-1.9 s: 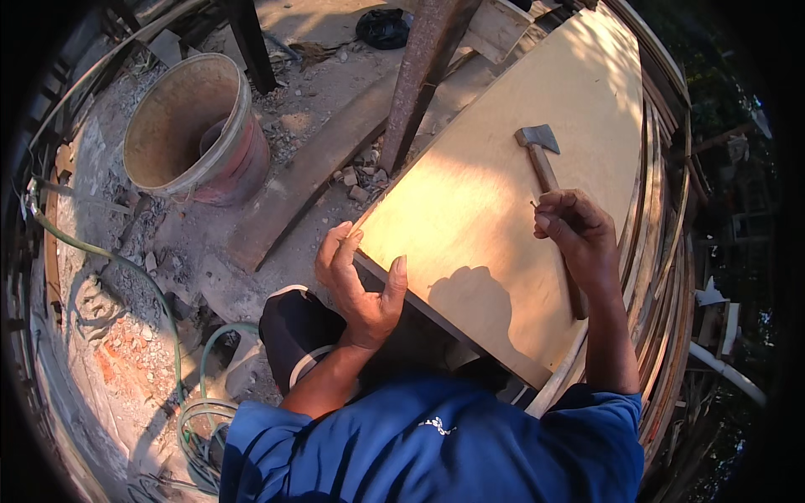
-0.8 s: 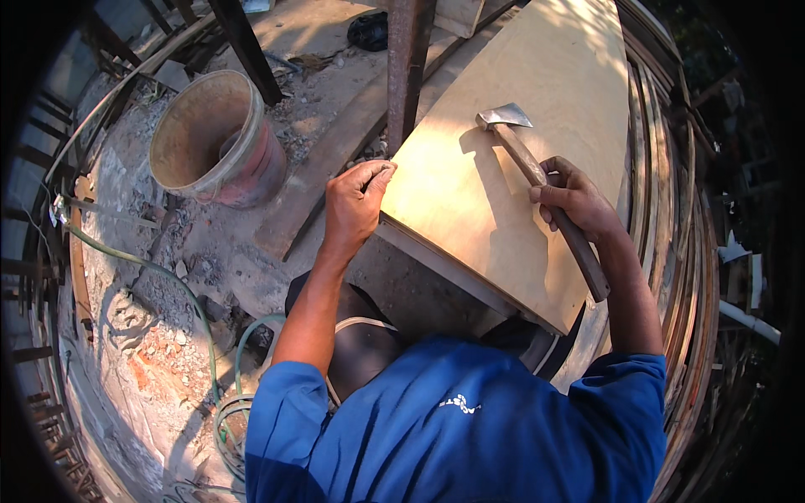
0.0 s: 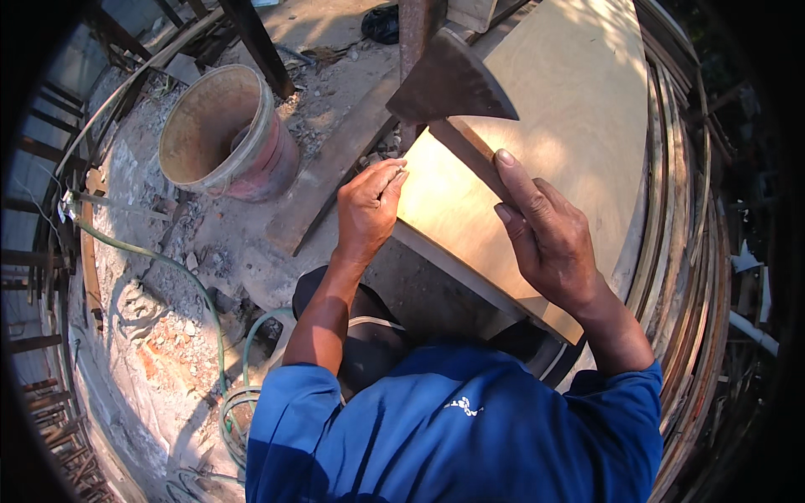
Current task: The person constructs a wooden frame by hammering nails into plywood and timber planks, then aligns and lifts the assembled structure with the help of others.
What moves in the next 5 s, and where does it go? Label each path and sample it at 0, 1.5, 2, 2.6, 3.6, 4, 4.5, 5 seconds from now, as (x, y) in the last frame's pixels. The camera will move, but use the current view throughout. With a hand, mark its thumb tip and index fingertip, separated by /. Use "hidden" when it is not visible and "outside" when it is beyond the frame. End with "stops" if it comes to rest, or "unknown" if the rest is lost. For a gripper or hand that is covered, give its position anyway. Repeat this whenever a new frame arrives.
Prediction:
hatchet with wooden handle: (472, 148) (498, 176) (468, 193) (477, 188) (467, 193) (476, 168) (525, 200) (580, 218)
single steel nail: (404, 165) (385, 187) (385, 187) (385, 187) hidden hidden hidden hidden
left hand: (404, 175)/(402, 166) (434, 222)/(394, 198) (433, 219)/(394, 196) (432, 221)/(395, 198) (433, 223)/(402, 199) (430, 216)/(401, 196) (413, 232)/(379, 209) (498, 236)/(503, 182)
right hand: (512, 206)/(506, 148) (528, 227)/(520, 181) (511, 240)/(489, 194) (519, 236)/(500, 190) (517, 236)/(486, 196) (533, 215)/(505, 171) (540, 246)/(545, 200) (576, 242)/(583, 206)

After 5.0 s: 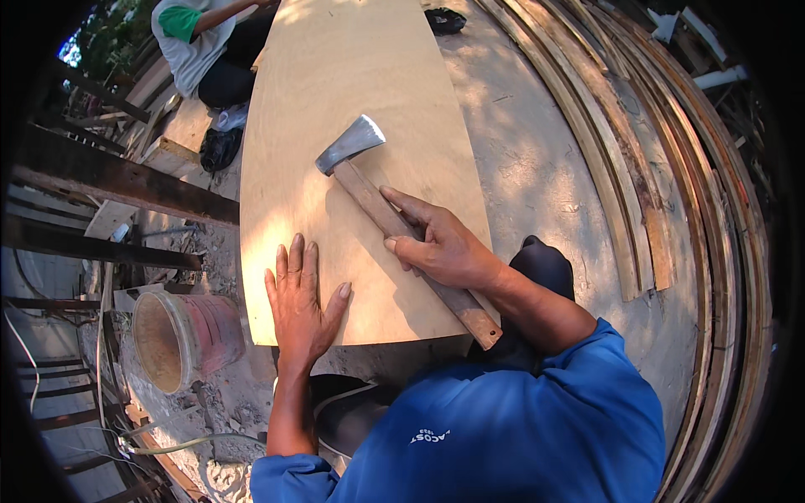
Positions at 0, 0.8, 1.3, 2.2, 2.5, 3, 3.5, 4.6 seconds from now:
hatchet with wooden handle: (382, 214) (513, 146) (489, 157) (558, 150) (611, 115) (602, 89) (544, 237) (455, 335)
left hand: (346, 288)/(311, 245) (458, 188)/(415, 126) (453, 171)/(417, 109) (439, 148)/(392, 104) (444, 157)/(399, 111) (454, 156)/(406, 111) (443, 158)/(396, 114) (272, 316)/(301, 340)
right hand: (389, 246)/(387, 192) (506, 150)/(509, 125) (485, 169)/(487, 144) (563, 151)/(559, 158) (596, 97)/(617, 126) (573, 76)/(588, 93) (525, 245)/(529, 254) (434, 336)/(444, 349)

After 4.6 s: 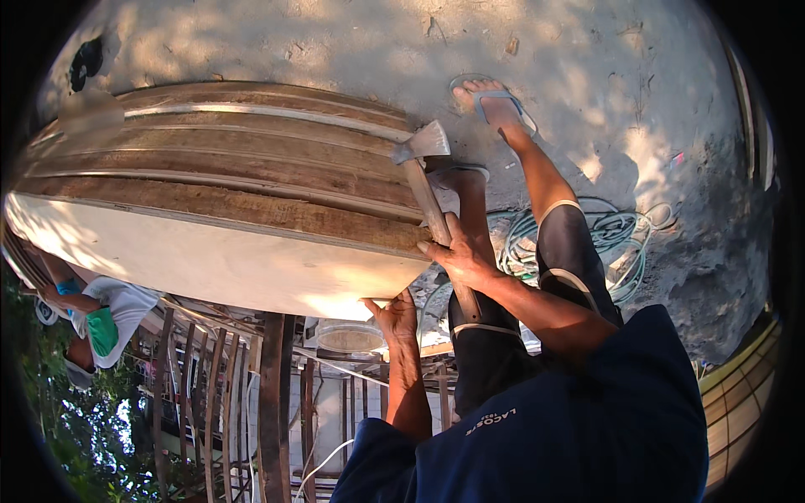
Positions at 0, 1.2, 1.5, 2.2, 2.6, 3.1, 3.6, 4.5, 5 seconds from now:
hatchet with wooden handle: (431, 211) (484, 194) (448, 156) hidden hidden (102, 72) hidden (73, 189) (143, 170)
small bunch of nails: (114, 245) (114, 245) (114, 245) (114, 245) (114, 245) (114, 245) (114, 245) (99, 241) (115, 255)
left hand: (358, 296)/(379, 276) (285, 267)/(290, 256) (205, 205)/(190, 215) (145, 224)/(147, 238) (137, 216)/(151, 238) (142, 210)/(152, 235) (143, 210)/(151, 234) (103, 227)/(99, 228) (117, 249)/(119, 243)
right hand: (420, 243)/(436, 224) (476, 232)/(490, 222) (454, 186)/(468, 183) unknown

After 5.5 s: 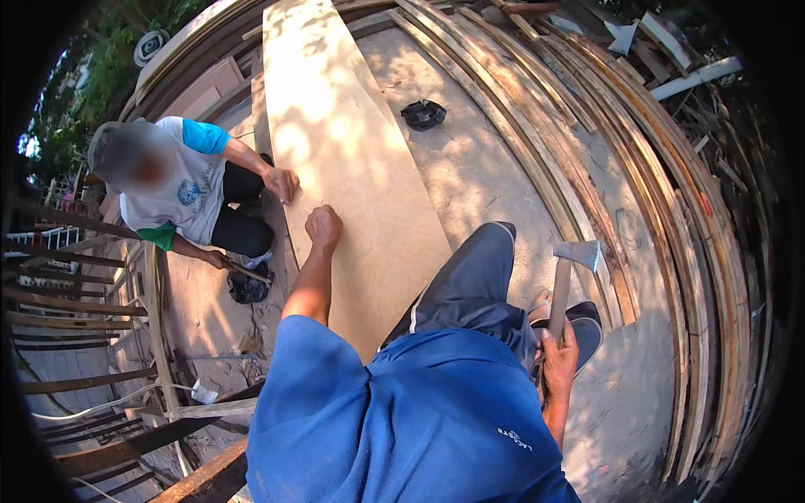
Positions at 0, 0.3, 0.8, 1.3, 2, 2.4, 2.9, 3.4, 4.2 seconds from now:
hatchet with wooden handle: (560, 299) (550, 280) (540, 257) (537, 211) (484, 164) (392, 78) (390, 89) (404, 99) (392, 97)
small bunch of nails: (323, 210) (451, 255) (509, 297) (479, 207) (372, 103) (376, 103) (364, 103) (360, 104) (356, 103)
left hand: (333, 215)/(330, 217) (456, 261)/(454, 258) (513, 303)/(512, 298) (487, 201)/(490, 201) (377, 98)/(376, 99) (381, 98)/(379, 98) (367, 101)/(365, 94) (360, 98)/(358, 93) (355, 98)/(355, 97)
right hand: (545, 330)/(556, 313) (532, 316)/(548, 292) (524, 301)/(537, 275) (528, 234)/(530, 229) (492, 194)/(497, 179) (413, 109)/(415, 83) (408, 114)/(412, 87) (420, 123)/(420, 103) (411, 124)/(409, 101)

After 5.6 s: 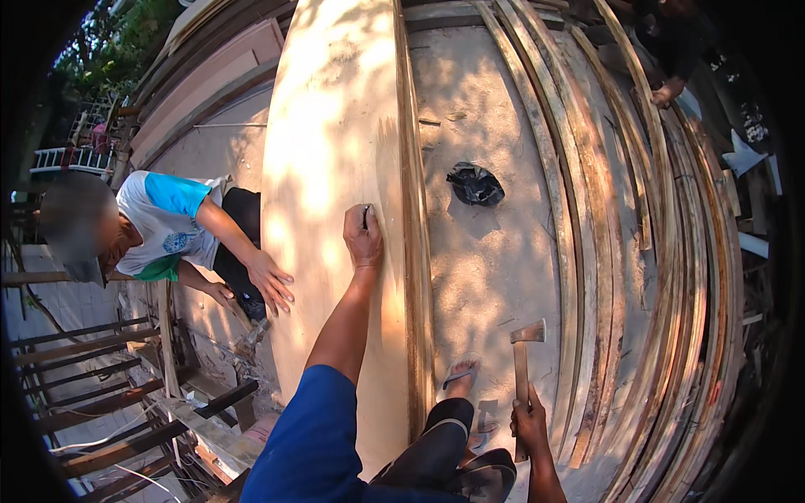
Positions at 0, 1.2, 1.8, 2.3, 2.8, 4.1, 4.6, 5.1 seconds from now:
hatchet with wooden handle: (522, 373) (505, 149) (416, 117) (423, 123) (438, 148) (441, 151) (473, 171) (529, 215)
small bunch of nails: (366, 216) (384, 140) (391, 140) hidden hidden hidden hidden hidden
left hand: (370, 208)/(368, 207) (389, 132)/(388, 127) (397, 138)/(395, 132) (377, 140)/(367, 122) (375, 149)/(366, 135) (377, 153)/(368, 137) (368, 156)/(360, 141) (485, 208)/(482, 212)
right hand: (516, 404)/(528, 383) (530, 185)/(527, 158) (457, 147)/(436, 107) (465, 151)/(451, 113) (475, 163)/(475, 152) (466, 164)/(477, 158) (486, 187)/(501, 196) (527, 227)/(531, 237)

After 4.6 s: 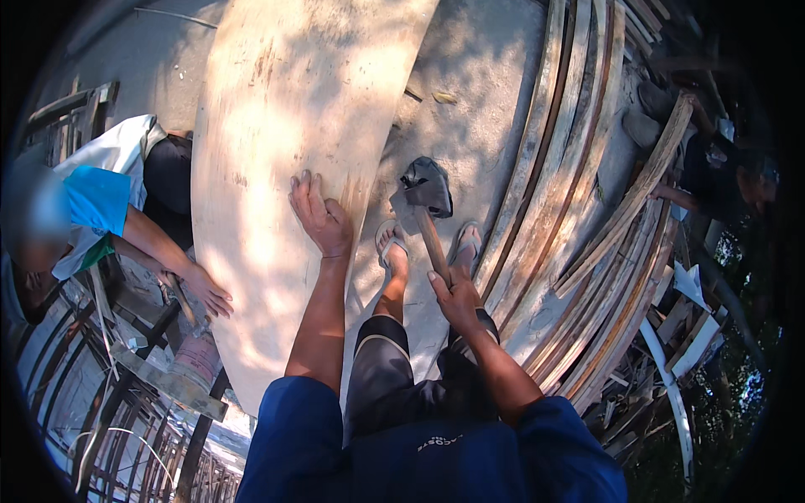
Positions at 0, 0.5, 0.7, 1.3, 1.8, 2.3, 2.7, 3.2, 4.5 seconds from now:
hatchet with wooden handle: (430, 239) (465, 256) (475, 250) (475, 242) (475, 233) (464, 231) (487, 211) (490, 146) (456, 118)
small bunch of nails: hidden hidden hidden hidden (421, 199) (439, 260) (399, 153) (385, 94) hidden
left hand: (324, 199)/(318, 175) (429, 228)/(424, 226) (430, 206)/(427, 203) (416, 191)/(413, 191) (425, 203)/(422, 199) (449, 261)/(448, 258) (402, 154)/(397, 148) (395, 85)/(389, 84) (392, 158)/(355, 121)
right hand: (433, 274)/(443, 279) (457, 271)/(456, 281) (466, 269)/(466, 279) (468, 262)/(469, 273) (469, 248)/(468, 257) (455, 255)/(455, 259) (481, 243)/(482, 253) (491, 196)/(493, 198) (473, 161)/(482, 154)

